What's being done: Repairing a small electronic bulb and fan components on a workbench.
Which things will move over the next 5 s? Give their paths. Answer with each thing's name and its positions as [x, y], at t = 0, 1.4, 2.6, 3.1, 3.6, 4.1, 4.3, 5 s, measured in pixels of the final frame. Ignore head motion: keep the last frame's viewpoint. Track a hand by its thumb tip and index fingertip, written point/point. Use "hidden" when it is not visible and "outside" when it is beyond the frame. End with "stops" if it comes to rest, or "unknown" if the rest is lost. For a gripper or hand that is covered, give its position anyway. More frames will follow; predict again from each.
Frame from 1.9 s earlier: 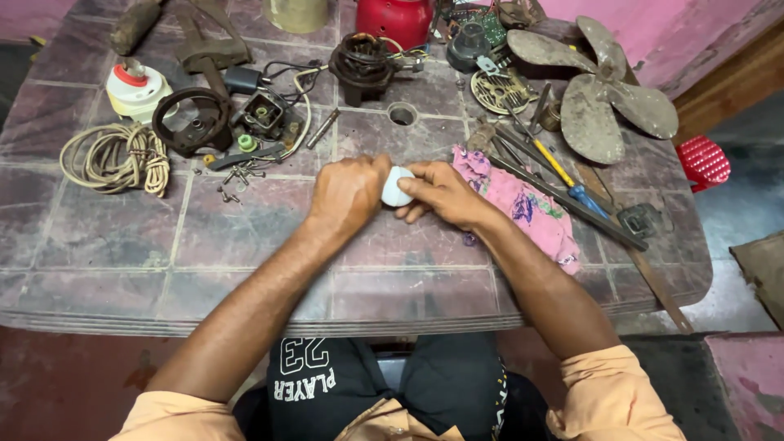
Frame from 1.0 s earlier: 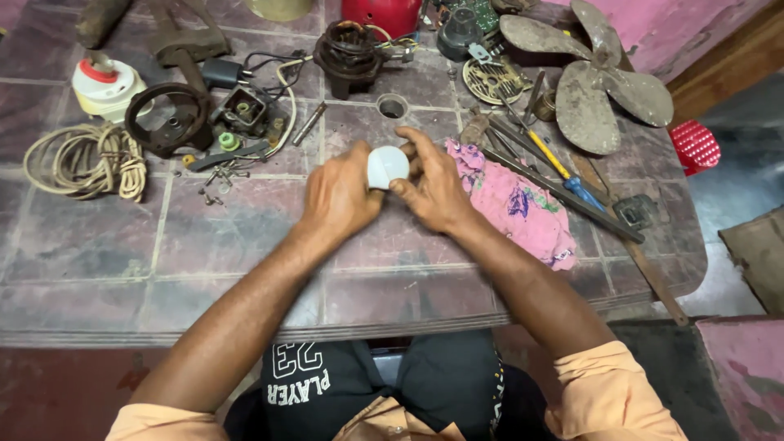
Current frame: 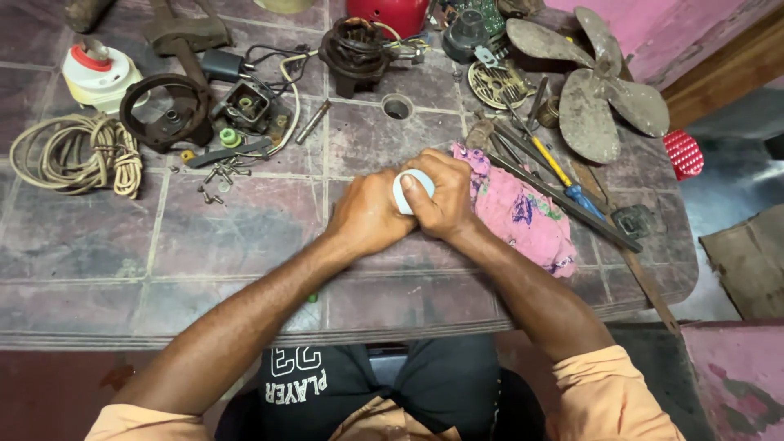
white LED bulb body: [399, 201] [386, 180] [397, 167] [394, 163] [395, 162] [359, 134] [364, 134] [380, 152]
white bulb diffuser dome: [414, 190] [425, 158] [424, 151] [422, 153] [420, 155] [418, 156] [442, 145] [408, 158]
left hand: [416, 209]/[403, 190] [414, 219]/[399, 167] [414, 200]/[408, 138] [410, 195]/[390, 139] [410, 192]/[389, 139] [383, 152]/[348, 117] [384, 151]/[355, 119] [399, 174]/[373, 127]
right hand: [402, 177]/[405, 174] [454, 157]/[410, 137] [436, 152]/[427, 132] [406, 188]/[409, 148] [403, 193]/[410, 151] [418, 175]/[414, 145] [471, 138]/[435, 133] [416, 176]/[417, 148]

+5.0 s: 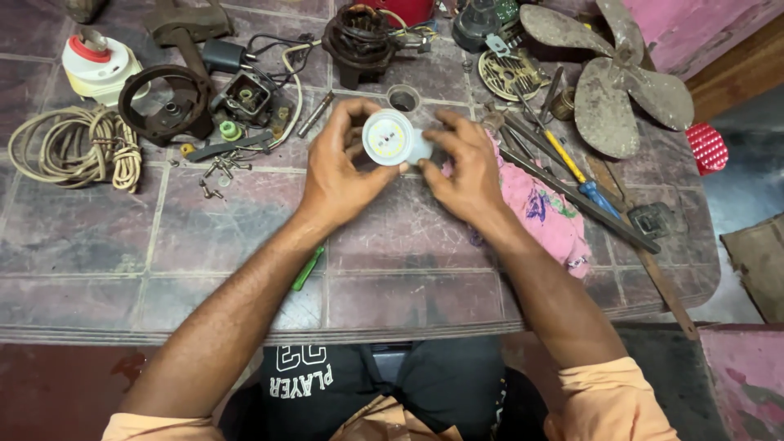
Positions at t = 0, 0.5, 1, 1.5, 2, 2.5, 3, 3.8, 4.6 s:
white LED bulb body: [387, 138] [402, 158] [404, 165] [360, 115] [387, 143] [399, 159] [402, 163] [388, 165] [395, 174]
green-handled screwdriver: [314, 258] [314, 258] [314, 258] [317, 264] [489, 140] [471, 148] [462, 149] [433, 168] [476, 142]
left hand: [407, 163]/[379, 113] [399, 175]/[397, 130] [397, 179]/[401, 137] [361, 127]/[343, 87] [389, 158]/[380, 117] [405, 174]/[400, 134] [411, 188]/[403, 137] [411, 183]/[397, 152] [418, 200]/[407, 157]
right hand: [425, 164]/[427, 134] [398, 189]/[404, 137] [398, 190]/[409, 148] [351, 268]/[318, 255] [458, 150]/[481, 135] [451, 149]/[477, 136] [440, 151]/[469, 140] [417, 165]/[419, 159] [455, 145]/[461, 136]

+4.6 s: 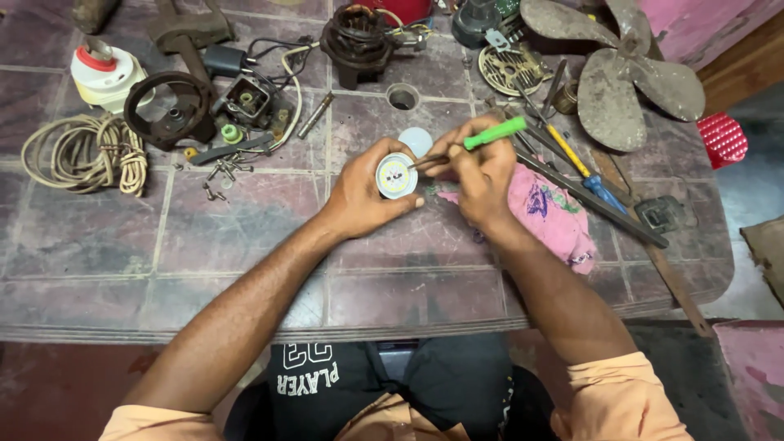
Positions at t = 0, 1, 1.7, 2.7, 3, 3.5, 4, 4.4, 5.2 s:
white LED bulb body: [396, 175] [390, 172] [392, 173] [388, 168] [390, 172] [393, 176] [386, 169] [385, 168] [377, 158]
green-handled screwdriver: [473, 142] [451, 162] [441, 174] [430, 137] [433, 131] [447, 130] [444, 169] [439, 175] [427, 172]
left hand: [419, 201]/[407, 158] [418, 197]/[399, 150] [420, 197]/[404, 156] [412, 192]/[395, 149] [412, 196]/[401, 148] [410, 198]/[400, 159] [412, 192]/[398, 148] [412, 187]/[400, 147] [407, 174]/[387, 140]
right hand: [454, 145]/[460, 136] [428, 159]/[438, 153] [420, 170]/[426, 164] [413, 144]/[416, 138] [416, 138]/[419, 137] [424, 141]/[430, 132] [421, 163]/[429, 160] [415, 167]/[419, 161] [435, 177]/[432, 155]

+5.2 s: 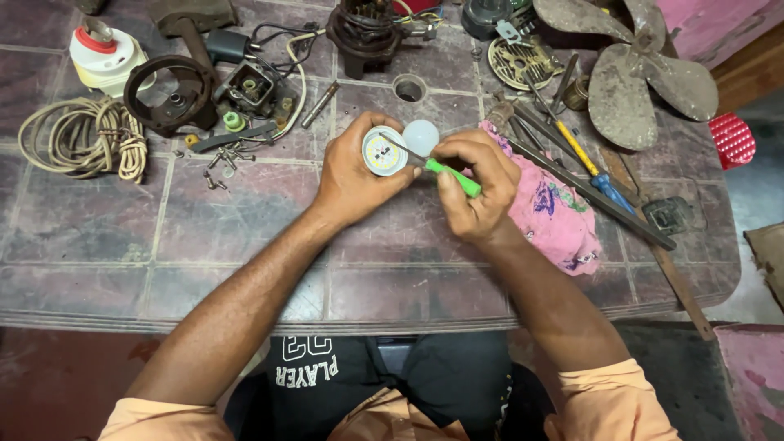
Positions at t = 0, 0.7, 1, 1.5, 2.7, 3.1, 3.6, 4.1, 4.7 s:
green-handled screwdriver: [436, 167] [401, 172] [429, 165] [440, 162] [433, 163] [422, 167] [429, 166] [426, 166] [463, 134]
left hand: [415, 168]/[395, 132] [395, 159]/[374, 123] [407, 154]/[385, 118] [404, 170]/[390, 130] [395, 164]/[385, 125] [392, 159]/[378, 123] [391, 161]/[381, 127] [389, 160]/[380, 125] [412, 169]/[390, 125]
right hand: [444, 172]/[442, 149] [407, 181]/[393, 158] [424, 167]/[418, 151] [438, 165]/[432, 153] [429, 164]/[425, 155] [415, 169]/[413, 161] [426, 167]/[420, 158] [419, 165]/[412, 157] [461, 141]/[460, 126]

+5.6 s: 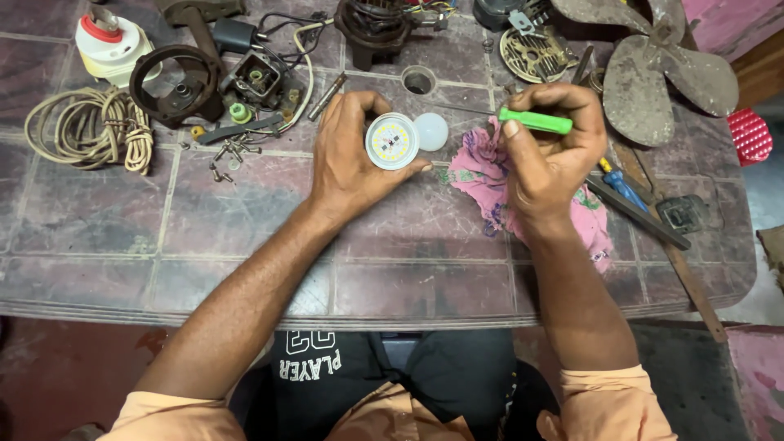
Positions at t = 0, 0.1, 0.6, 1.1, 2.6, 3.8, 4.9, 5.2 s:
green-handled screwdriver: [510, 115] [515, 113] [465, 134] [507, 119] [454, 154] [451, 146] [458, 139] [456, 138]
left hand: [424, 162]/[381, 109] [423, 162]/[382, 111] [412, 157]/[382, 106] [411, 157]/[379, 104] [415, 166]/[403, 102] stops
right hand: [514, 119]/[545, 98] [519, 117]/[556, 95] [465, 130]/[487, 115] [507, 109]/[577, 70] [453, 165]/[494, 140] [456, 152]/[483, 131] [466, 149]/[497, 126] [466, 147]/[496, 124]

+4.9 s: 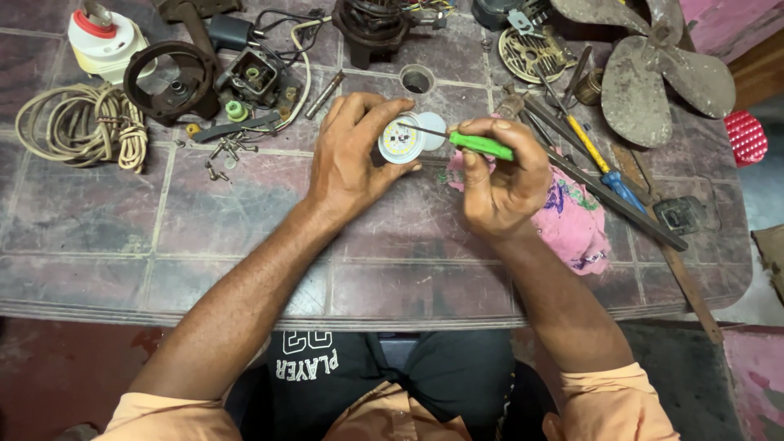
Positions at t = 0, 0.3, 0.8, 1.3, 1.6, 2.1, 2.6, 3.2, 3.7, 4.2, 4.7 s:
white LED bulb body: [401, 138] [400, 139] [401, 140] [399, 138] [396, 134] [396, 123] stops
green-handled screwdriver: [459, 138] [457, 138] [460, 136] [465, 133] [468, 132] [483, 139] [480, 137] [476, 136] [476, 136] [477, 134] [522, 134]
left hand: [417, 167]/[406, 101] [416, 166]/[406, 101] [416, 167]/[407, 101] [418, 165]/[406, 100] [420, 160]/[399, 95] [416, 151]/[401, 108] [411, 144]/[401, 110] [412, 145]/[399, 112] [413, 147]/[399, 111] [409, 145]/[397, 111] [410, 146]/[390, 116]
right hand: [467, 149]/[499, 126] [466, 146]/[498, 124] [468, 146]/[500, 122] [472, 143]/[509, 118] [476, 140]/[515, 114] [494, 146]/[539, 120] [491, 145]/[533, 117] [487, 143]/[528, 118] [487, 143]/[527, 116] [487, 141]/[528, 117] [527, 125]/[561, 90]

